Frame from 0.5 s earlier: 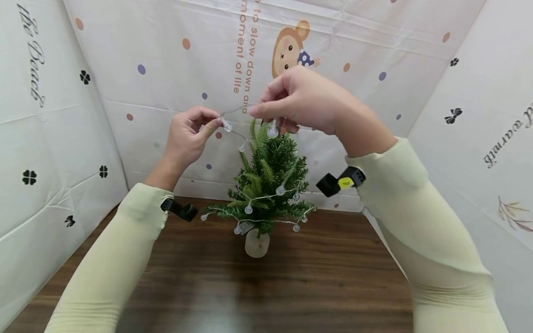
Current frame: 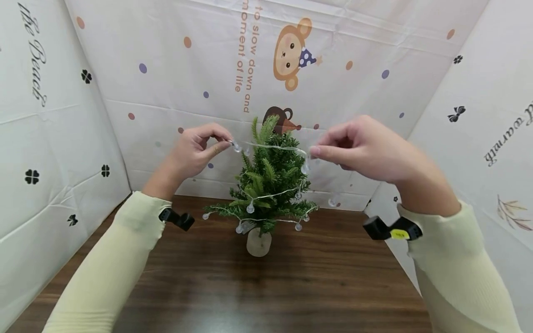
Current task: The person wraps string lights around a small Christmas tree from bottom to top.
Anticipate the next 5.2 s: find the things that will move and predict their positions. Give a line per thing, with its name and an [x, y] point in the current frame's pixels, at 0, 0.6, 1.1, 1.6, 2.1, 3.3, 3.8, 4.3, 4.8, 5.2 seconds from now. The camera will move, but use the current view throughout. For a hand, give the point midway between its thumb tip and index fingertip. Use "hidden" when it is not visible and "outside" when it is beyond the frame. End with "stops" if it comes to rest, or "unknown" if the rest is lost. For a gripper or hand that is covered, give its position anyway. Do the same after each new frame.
left hand: [231, 143] [252, 166] [260, 168] [261, 168] [261, 168] [247, 101] [272, 111] [291, 113] [294, 119] [295, 112]
right hand: [316, 158] [346, 193] [354, 180] [341, 157] [315, 132] [295, 116] [293, 114] [292, 112] [294, 109] [298, 108]

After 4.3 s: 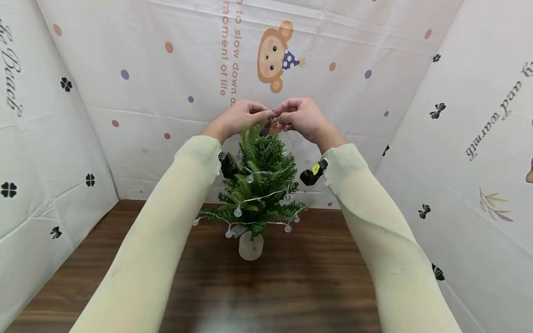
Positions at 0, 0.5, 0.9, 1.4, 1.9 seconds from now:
left hand: [275, 114] [279, 121] [279, 114] [266, 106] [253, 118]
right hand: [277, 114] [278, 111] [281, 110] [279, 115] [270, 128]

